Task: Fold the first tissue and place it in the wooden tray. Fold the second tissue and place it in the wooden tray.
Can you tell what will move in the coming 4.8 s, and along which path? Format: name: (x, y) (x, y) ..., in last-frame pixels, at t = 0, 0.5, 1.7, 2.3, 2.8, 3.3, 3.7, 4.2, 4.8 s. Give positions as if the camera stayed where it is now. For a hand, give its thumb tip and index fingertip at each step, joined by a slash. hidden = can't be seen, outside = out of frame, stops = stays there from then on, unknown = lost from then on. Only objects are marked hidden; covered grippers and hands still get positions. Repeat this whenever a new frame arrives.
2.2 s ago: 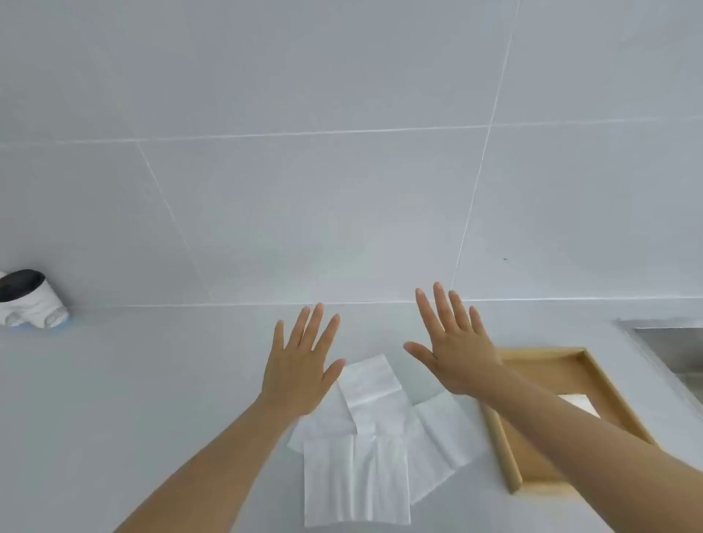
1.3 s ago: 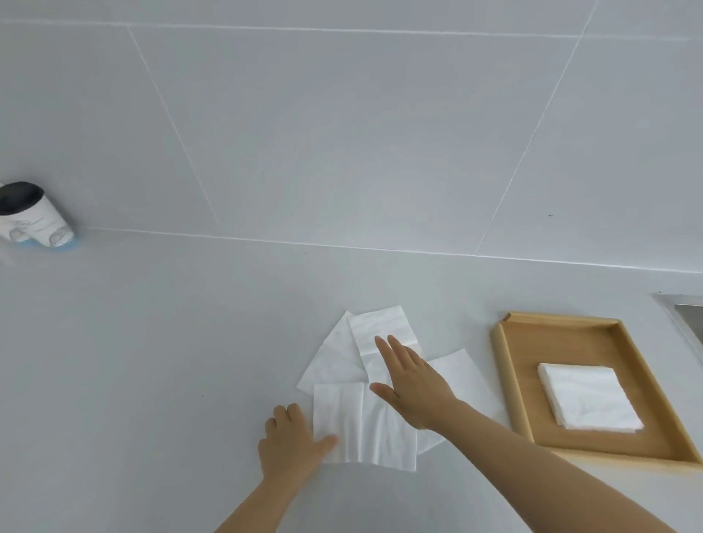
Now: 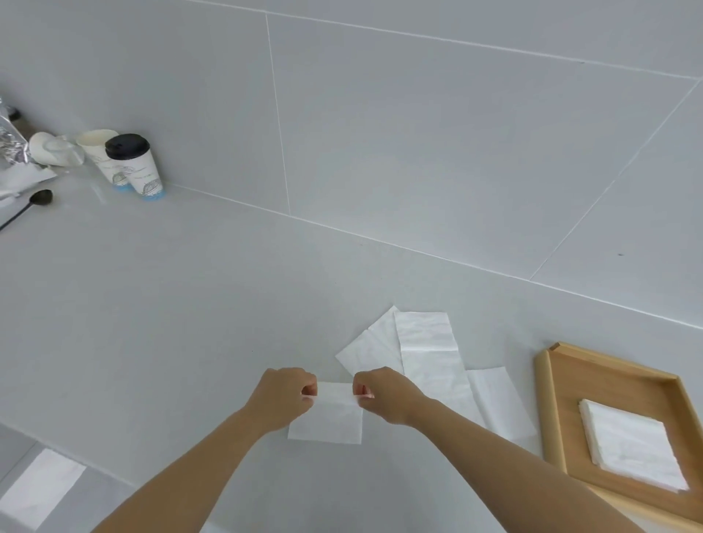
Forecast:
white paper tissue: (326, 414) (330, 416) (391, 367) (552, 418) (584, 438) (651, 480) stops
white paper tissue: (432, 357) (432, 357) (432, 357) (432, 357) (432, 357) (432, 357) (432, 357) (432, 357) (431, 341)
left hand: (310, 391)/(315, 399) (317, 399)/(308, 371) (353, 347)/(364, 345) (546, 408)/(546, 379) (613, 426)/(601, 400) (564, 370)/(563, 332) (497, 354)/(486, 315) (423, 349)/(414, 310) (403, 312)/(405, 315)
right hand: (363, 391)/(359, 394) (350, 393)/(351, 368) (412, 357)/(420, 350) (616, 429)/(593, 402) (676, 455)/(657, 424) (641, 393)/(663, 358) (556, 364)/(572, 324) (443, 355)/(446, 314) (437, 316)/(433, 313)

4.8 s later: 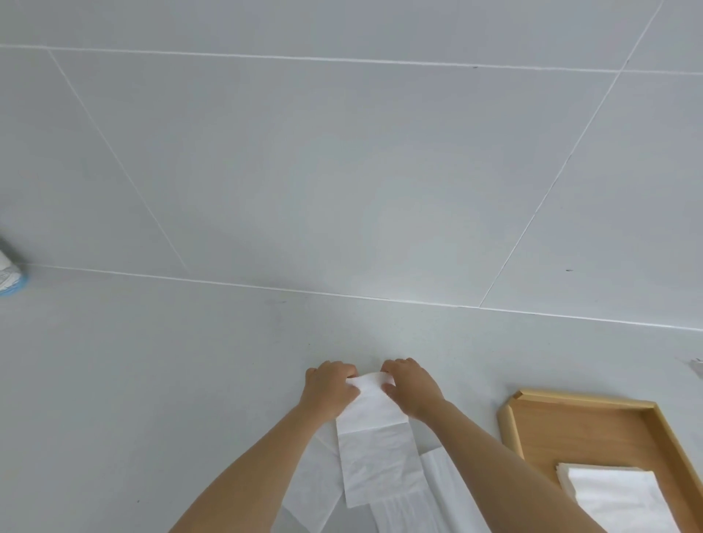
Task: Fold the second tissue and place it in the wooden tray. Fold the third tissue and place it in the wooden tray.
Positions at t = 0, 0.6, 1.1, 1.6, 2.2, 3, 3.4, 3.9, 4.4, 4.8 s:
white paper tissue: (377, 437) (371, 420) (385, 455) (376, 463) (392, 377) (550, 461) (564, 479) (644, 497) stops
left hand: (347, 381)/(351, 382) (357, 416)/(353, 418) (366, 449)/(354, 417) (351, 449)/(353, 448) (365, 367)/(363, 356) (568, 494)/(558, 467) (589, 504)/(579, 479) (596, 469)/(593, 413) (471, 443)/(470, 387) (366, 417)/(368, 370)
right hand: (388, 378)/(384, 370) (398, 396)/(393, 393) (404, 436)/(399, 398) (397, 438)/(398, 424) (430, 373)/(436, 353) (666, 507)/(628, 464) (683, 530)/(640, 483) (664, 471)/(697, 413) (548, 457)/(575, 391) (422, 443)/(443, 377)

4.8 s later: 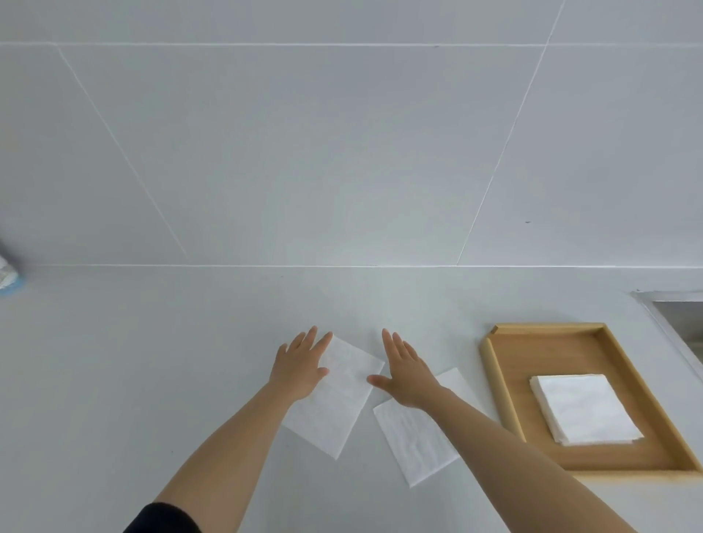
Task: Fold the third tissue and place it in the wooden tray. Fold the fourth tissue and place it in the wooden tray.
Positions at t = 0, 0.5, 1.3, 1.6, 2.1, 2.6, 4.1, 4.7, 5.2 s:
white paper tissue: (332, 396) (301, 416) (298, 371) (302, 377) (299, 391) (299, 380) (531, 419) (542, 422) (542, 422)
left hand: (325, 362)/(328, 327) (304, 371)/(316, 342) (282, 353)/(277, 350) (273, 379)/(280, 371) (293, 375)/(301, 348) (284, 372)/(278, 364) (498, 409)/(493, 388) (497, 373)/(499, 343) (428, 386)/(442, 361)
right hand: (366, 374)/(385, 327) (329, 383)/(342, 363) (324, 353)/(327, 343) (317, 374)/(328, 370) (322, 380)/(332, 359) (323, 375)/(330, 370) (560, 416)/(543, 390) (540, 379)/(559, 340) (453, 398)/(470, 358)

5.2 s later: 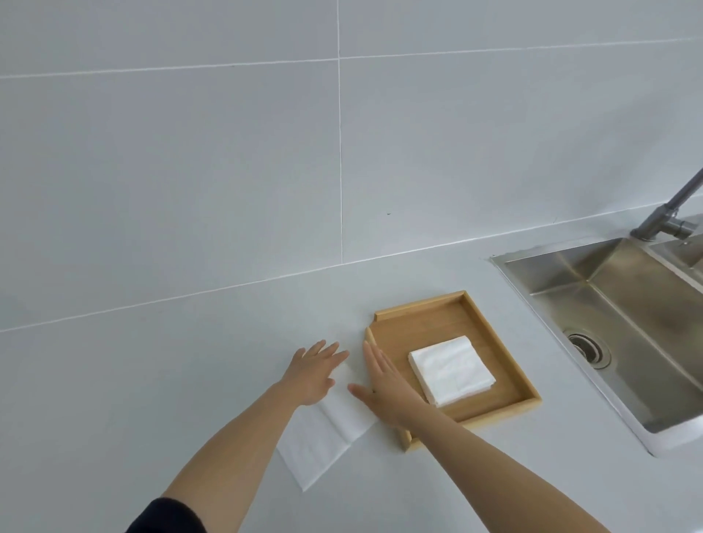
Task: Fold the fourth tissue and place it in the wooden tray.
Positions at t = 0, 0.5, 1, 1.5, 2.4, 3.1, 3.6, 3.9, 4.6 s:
white paper tissue: (325, 426) (315, 429) (317, 416) (294, 397) (275, 428) (305, 367) (376, 376) (414, 386) (470, 430)
left hand: (332, 373)/(347, 346) (314, 376)/(332, 360) (301, 364)/(300, 365) (260, 399)/(261, 389) (258, 416)/(258, 386) (276, 347)/(273, 334) (344, 370)/(346, 362) (381, 379)/(382, 368) (398, 364)/(388, 343)
right hand: (349, 382)/(366, 339) (330, 407)/(339, 361) (344, 384)/(341, 385) (290, 395)/(303, 391) (280, 429)/(295, 410) (329, 367)/(339, 342) (408, 369)/(398, 368) (448, 378)/(433, 368) (446, 358)/(459, 323)

